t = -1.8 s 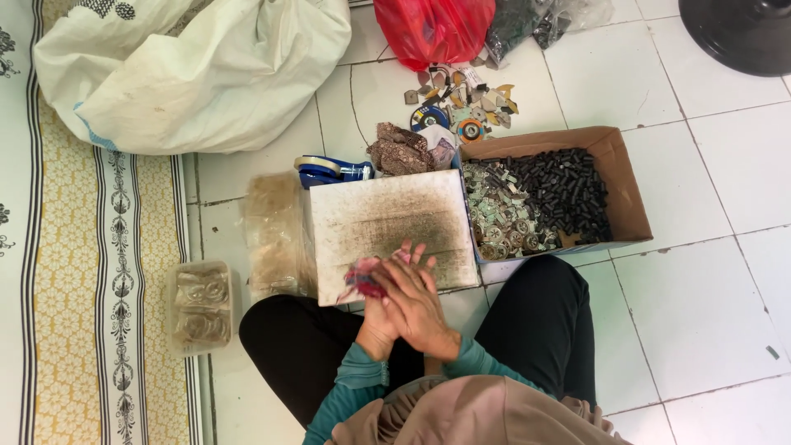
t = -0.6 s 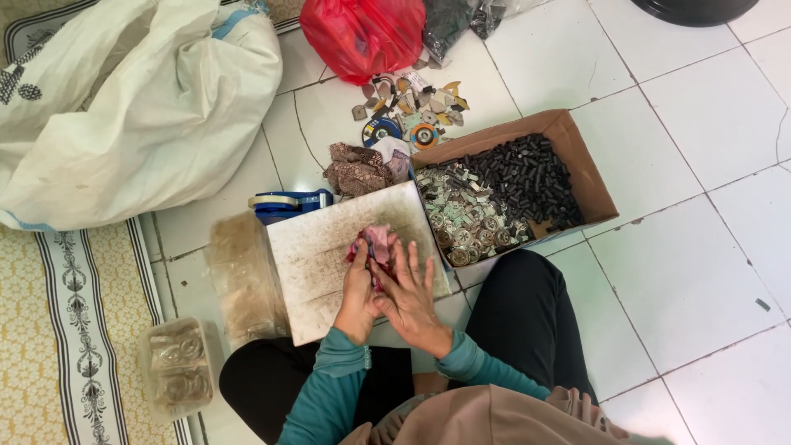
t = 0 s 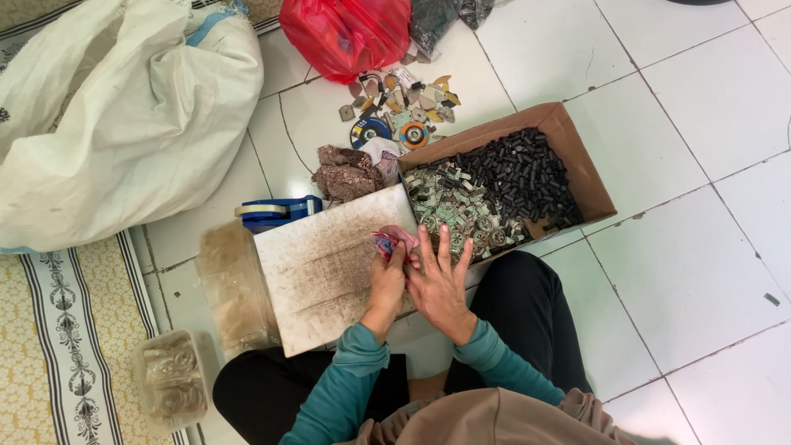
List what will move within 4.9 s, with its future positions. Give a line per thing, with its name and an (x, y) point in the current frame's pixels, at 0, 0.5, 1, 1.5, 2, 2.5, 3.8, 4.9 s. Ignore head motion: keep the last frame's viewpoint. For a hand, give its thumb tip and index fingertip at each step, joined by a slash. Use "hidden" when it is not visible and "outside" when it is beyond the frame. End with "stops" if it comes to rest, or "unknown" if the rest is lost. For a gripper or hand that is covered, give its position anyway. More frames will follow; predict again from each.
red and pink cloth rag: (393, 244) (359, 212) (345, 181) stops
round slotted metal disc: hidden hidden hidden hidden hidden hidden (448, 248) (322, 252)
left hand: (401, 241)/(405, 249) (358, 203)/(369, 202) (372, 209)/(377, 194) (436, 291)/(450, 284) (454, 298)/(464, 279) (443, 233)/(448, 222) (438, 260)/(439, 242) (307, 271)/(306, 258)
right hand: (406, 272)/(409, 264) (424, 277)/(401, 267) (427, 286)/(415, 274) (478, 268)/(470, 304) (478, 266)/(473, 302) (462, 228)/(465, 219) (455, 245)/(453, 241) (324, 245)/(324, 241)

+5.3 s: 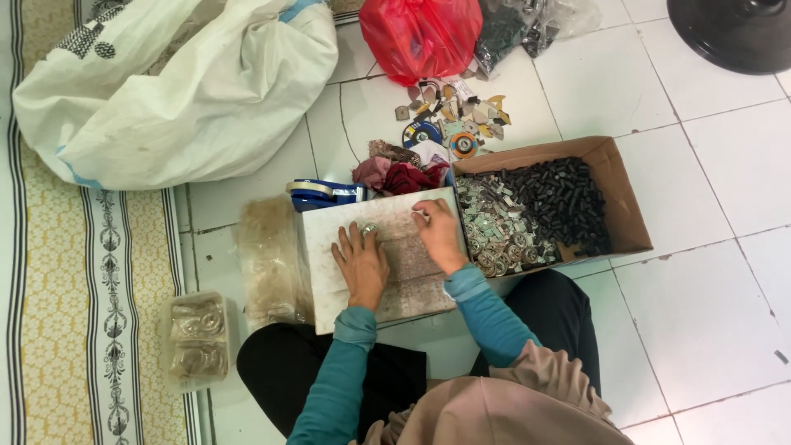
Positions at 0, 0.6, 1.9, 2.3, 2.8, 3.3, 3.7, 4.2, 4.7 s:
round slotted metal disc: hidden hidden hidden hidden hidden hidden hidden (490, 243) (407, 263)
left hand: (382, 245)/(375, 233) (476, 249)/(477, 242) (368, 261)/(367, 249) (382, 254)/(381, 242) (478, 263)/(477, 261) (478, 261)/(478, 255) (486, 264)/(478, 250) (487, 265)/(484, 251) (402, 267)/(397, 261)
right hand: (412, 215)/(415, 210) (476, 244)/(472, 219) (379, 244)/(381, 239) (397, 233)/(401, 226) (485, 247)/(480, 235) (489, 250)/(475, 235) (489, 254)/(484, 248) (499, 243)/(499, 239) (413, 263)/(414, 256)

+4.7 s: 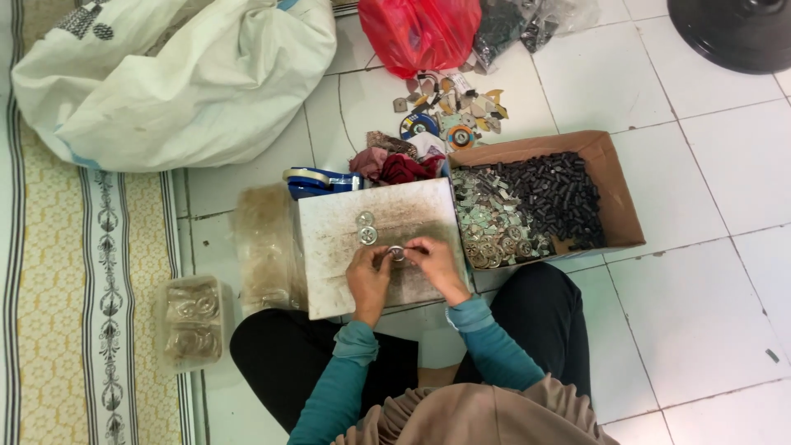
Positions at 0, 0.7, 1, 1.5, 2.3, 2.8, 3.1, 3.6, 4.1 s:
round slotted metal disc: (397, 253) (370, 252) stops
round slotted metal disc: hidden hidden hidden hidden (475, 237) (493, 261) (451, 269) (375, 277) (377, 266)
left hand: (391, 256)/(387, 250) (368, 256)/(358, 246) (416, 237)/(415, 228) (483, 243)/(474, 248) (469, 239)/(468, 219) (498, 279)/(493, 256) (454, 283)/(452, 266) (366, 281)/(363, 280) (374, 264)/(371, 262)
right hand: (403, 253)/(405, 246) (377, 250)/(383, 246) (430, 231)/(436, 226) (483, 246)/(476, 231) (479, 240)/(485, 233) (495, 251)/(495, 243) (458, 265)/(457, 259) (383, 275)/(388, 272) (386, 265)/(393, 260)

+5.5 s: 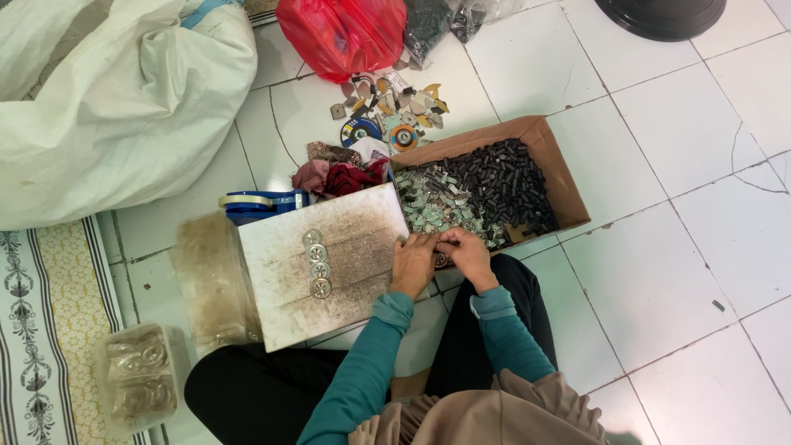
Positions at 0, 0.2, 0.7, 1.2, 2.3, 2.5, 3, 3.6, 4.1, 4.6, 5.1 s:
round slotted metal disc: hidden (425, 245) (323, 299) (314, 299) (337, 308) stops
round slotted metal disc: hidden hidden hidden hidden hidden (460, 228) (439, 229) (348, 232) (344, 244) stops
left hand: (433, 252)/(439, 234) (427, 251)/(427, 235) (327, 306)/(323, 295) (321, 309)/(309, 290) (432, 242)/(435, 235) (447, 245)/(442, 224) (433, 228)/(432, 219) (350, 258)/(350, 246) (398, 254)/(403, 243) (436, 247)/(432, 251) (447, 252)/(454, 242)
right hand: (438, 245)/(442, 241) (430, 244)/(432, 240) (336, 298)/(338, 291) (324, 299)/(330, 291) (459, 239)/(450, 233) (455, 231)/(455, 227) (444, 227)/(446, 214) (352, 224)/(351, 218) (405, 207)/(402, 201) (473, 241)/(478, 241) (466, 248)/(465, 226)

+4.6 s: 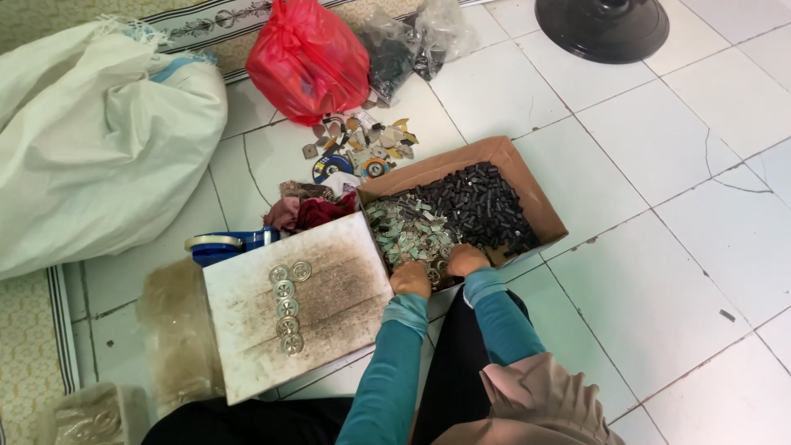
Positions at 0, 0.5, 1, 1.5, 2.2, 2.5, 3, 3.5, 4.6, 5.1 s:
left hand: (414, 273)/(411, 278) (421, 276)/(429, 265) (436, 287)/(421, 264) (440, 260)/(417, 249) (427, 243)/(402, 236) (427, 243)/(402, 234) (425, 243)/(399, 234) (425, 246)/(400, 236) (423, 242)/(398, 228) (409, 235)/(386, 225)
right hand: (451, 263)/(457, 263) (443, 270)/(441, 248) (442, 248)/(440, 247) (461, 241)/(458, 228) (446, 292)/(434, 277) (459, 268)/(454, 239) (448, 285)/(440, 276) (434, 297)/(427, 288) (421, 275)/(419, 275) (424, 287)/(417, 277)

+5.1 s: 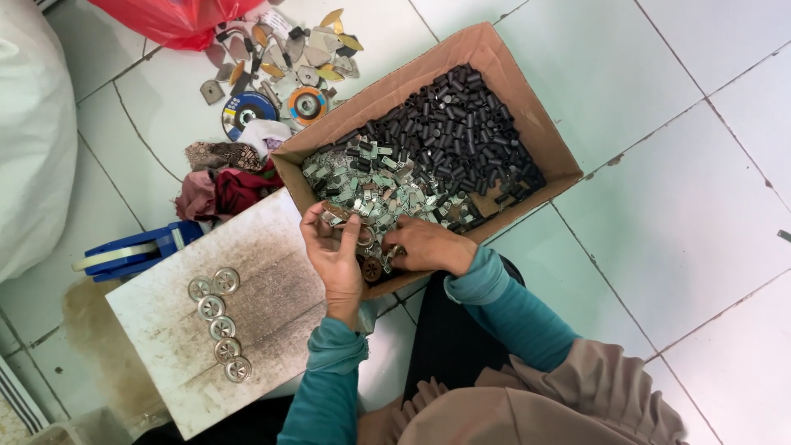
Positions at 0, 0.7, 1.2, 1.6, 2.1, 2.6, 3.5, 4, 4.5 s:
round slotted metal disc: hidden hidden hidden (394, 225) (409, 229) (389, 230) (243, 283) (233, 288) (234, 289)
left hand: (354, 213)/(321, 203) (357, 213)/(327, 201) (363, 212)/(330, 200) (388, 248)/(364, 215) (385, 248)/(386, 229) (398, 237)/(395, 220) (273, 308)/(253, 285) (271, 315)/(237, 292) (332, 280)/(326, 251)
right hand: (391, 262)/(383, 246) (398, 256)/(384, 241) (392, 243)/(393, 232) (398, 220)/(390, 212) (411, 219)/(393, 211) (402, 224)/(397, 210) (263, 270)/(258, 259) (251, 267)/(254, 253) (360, 195)/(361, 183)

